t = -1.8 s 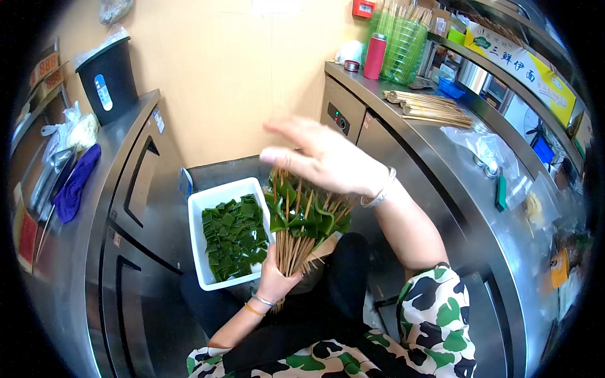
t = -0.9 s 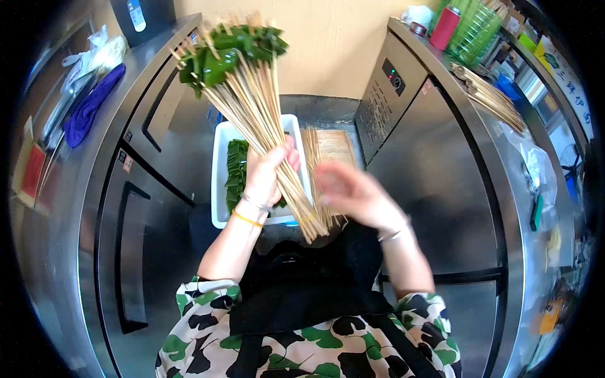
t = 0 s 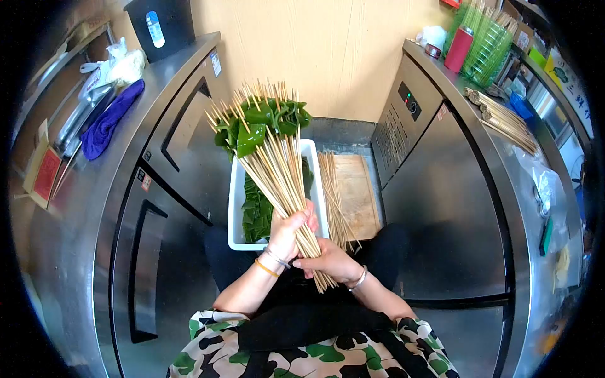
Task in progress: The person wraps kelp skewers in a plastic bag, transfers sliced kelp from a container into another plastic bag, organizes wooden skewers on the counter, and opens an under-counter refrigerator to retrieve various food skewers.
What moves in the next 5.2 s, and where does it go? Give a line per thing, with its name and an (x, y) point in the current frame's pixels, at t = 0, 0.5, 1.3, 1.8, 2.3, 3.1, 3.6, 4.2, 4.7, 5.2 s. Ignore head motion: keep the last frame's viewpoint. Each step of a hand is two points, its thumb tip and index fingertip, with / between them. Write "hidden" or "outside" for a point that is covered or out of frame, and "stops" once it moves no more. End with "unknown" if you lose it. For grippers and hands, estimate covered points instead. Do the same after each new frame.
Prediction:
bundle of kelp skewers: (274, 172) (277, 180) (282, 168) (284, 179) (259, 151) (286, 136) (186, 130) (235, 148) (305, 204) (282, 208)
clear plastic bag: (544, 187) (544, 187) (544, 187) (544, 187) (543, 183) (355, 175) (250, 170) (286, 197) (340, 246) (349, 262)
left hand: (307, 209)/(307, 204) (310, 218)/(310, 215) (321, 220)/(316, 207) (310, 232)/(306, 219) (298, 208)/(290, 180) (324, 189)/(329, 162) (221, 190)/(229, 170) (260, 200)/(263, 189) (308, 251)/(311, 241) (303, 255)/(303, 246)
right hand: (296, 263)/(298, 255) (304, 257)/(300, 260) (301, 260)/(303, 234) (361, 235)/(377, 199) (558, 195)/(560, 189) (405, 173)/(399, 155) (322, 287)/(323, 286) (306, 317)/(304, 311) (362, 235)/(365, 221) (374, 290)/(368, 283)

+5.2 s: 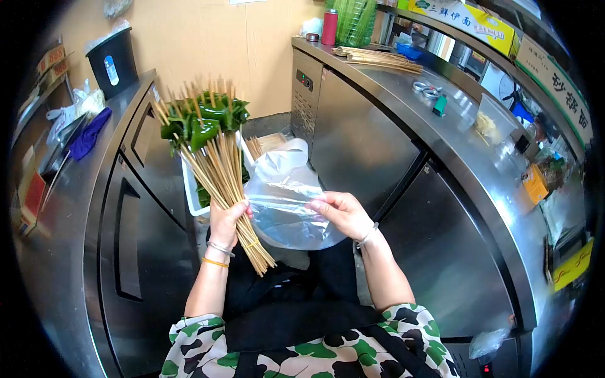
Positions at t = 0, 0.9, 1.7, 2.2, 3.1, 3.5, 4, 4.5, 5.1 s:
bundle of kelp skewers: (216, 165) (243, 168) (262, 167) (244, 151) (351, 155) (338, 167) (343, 149) (353, 144) (384, 172)
clear plastic bag: (286, 200) (287, 211) (297, 197) (304, 200) (305, 190) (297, 190) (303, 164) (291, 181) (318, 219)
left hand: (244, 202)/(242, 195) (258, 204)/(250, 187) (277, 195)/(278, 192) (258, 181)/(258, 174) (298, 209)/(299, 173) (290, 165)/(291, 169) (301, 170)/(302, 156) (247, 159)/(248, 152) (280, 201)/(288, 201)
right hand: (314, 206)/(309, 207) (335, 212)/(330, 210) (302, 197)/(302, 201) (358, 231)/(366, 222) (328, 179)/(330, 173) (323, 196)/(327, 179) (324, 172)/(329, 167) (336, 166)/(344, 156) (374, 201)/(388, 187)

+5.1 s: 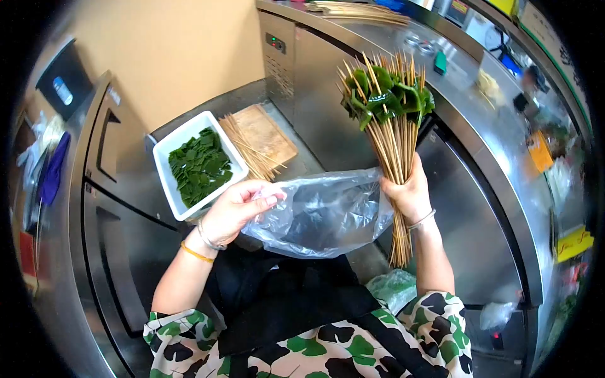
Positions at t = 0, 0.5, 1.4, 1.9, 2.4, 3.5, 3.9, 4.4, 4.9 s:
bundle of kelp skewers: (393, 142) (383, 231) (377, 223) (354, 189) (296, 147) (269, 145) (282, 153) (311, 191) (317, 180)
clear plastic bag: (321, 213) (313, 224) (364, 178) (335, 134) (288, 111) (262, 120) (286, 114) (317, 163) (323, 153)
left hand: (273, 202)/(282, 198) (298, 187)/(310, 189) (310, 221)/(329, 206) (299, 187)/(293, 188) (266, 153)/(273, 155) (274, 160)/(279, 162) (286, 185)/(285, 177) (291, 208)/(289, 202) (295, 197)/(305, 186)
right hand: (384, 178)/(398, 158) (394, 283)/(394, 238) (375, 253)/(372, 237) (344, 201)/(344, 195) (281, 146)/(289, 145) (295, 124)/(295, 125) (305, 150)/(304, 147) (314, 203)/(299, 197) (316, 189)/(304, 188)

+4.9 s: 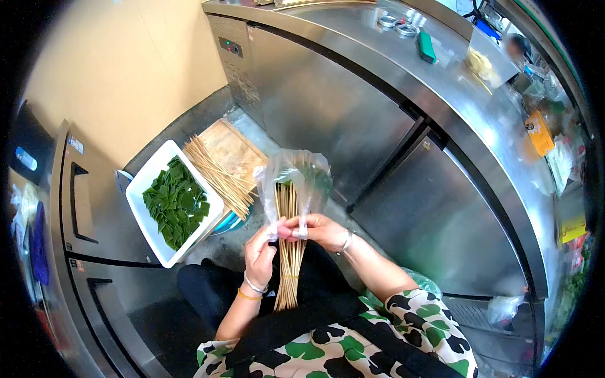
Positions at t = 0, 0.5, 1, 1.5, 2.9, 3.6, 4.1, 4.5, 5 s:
bundle of kelp skewers: (293, 219) (291, 216) (279, 214) (286, 213) (280, 214) (289, 218) (323, 131) (428, 19) (423, 37)
clear plastic bag: (295, 187) (292, 185) (280, 183) (284, 178) (281, 178) (287, 182) (307, 44) outside (414, 13)
left hand: (272, 243)/(282, 230) (291, 236)/(286, 218) (280, 231)/(275, 219) (246, 209)/(246, 219) (280, 216)/(268, 212) (298, 262)/(276, 237) (312, 287)/(289, 229) (174, 244)/(189, 242) (185, 242)/(188, 242)
right hand: (294, 231)/(282, 228) (277, 228)/(269, 230) (305, 214)/(303, 217) (326, 190)/(332, 205) (290, 220)/(297, 213) (312, 226)/(309, 225) (309, 207)/(340, 155) (428, 27)/(430, 35) (216, 191)/(217, 167)

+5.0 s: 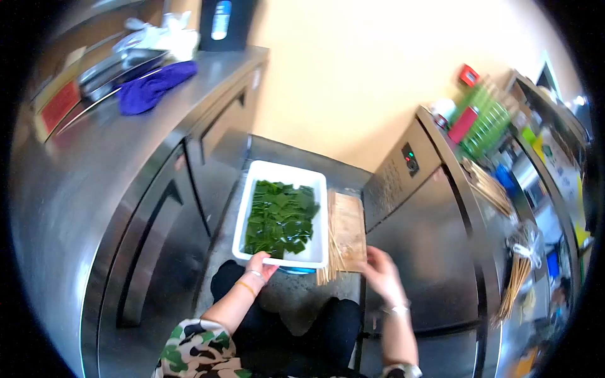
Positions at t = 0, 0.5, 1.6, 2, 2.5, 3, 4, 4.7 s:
left hand: (266, 253)/(266, 254) (260, 249)/(265, 249) (388, 227)/(385, 233) (382, 189)/(382, 189) (521, 260)/(513, 263) (516, 272)/(508, 276) (546, 264)/(539, 270) (529, 269)/(524, 276)
right hand: (359, 265)/(369, 249) (363, 298)/(368, 284) (360, 264)/(361, 266) (403, 323)/(395, 331) unknown

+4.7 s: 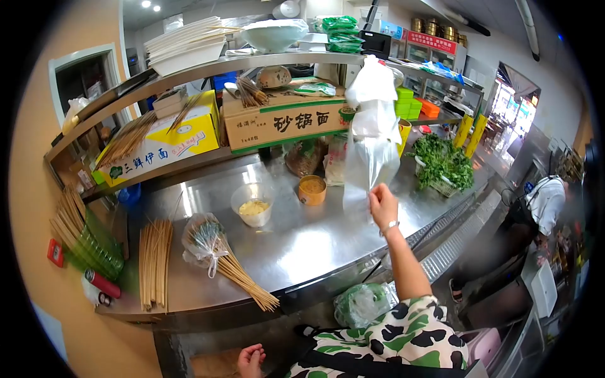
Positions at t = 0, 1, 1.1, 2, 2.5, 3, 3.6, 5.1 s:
clear plastic bag: (369, 170) outside outside outside outside outside outside outside
left hand: (256, 351)/(258, 346) outside outside outside outside outside outside outside
right hand: (372, 191)/(374, 193) outside outside outside outside (253, 366)/(255, 367) outside outside

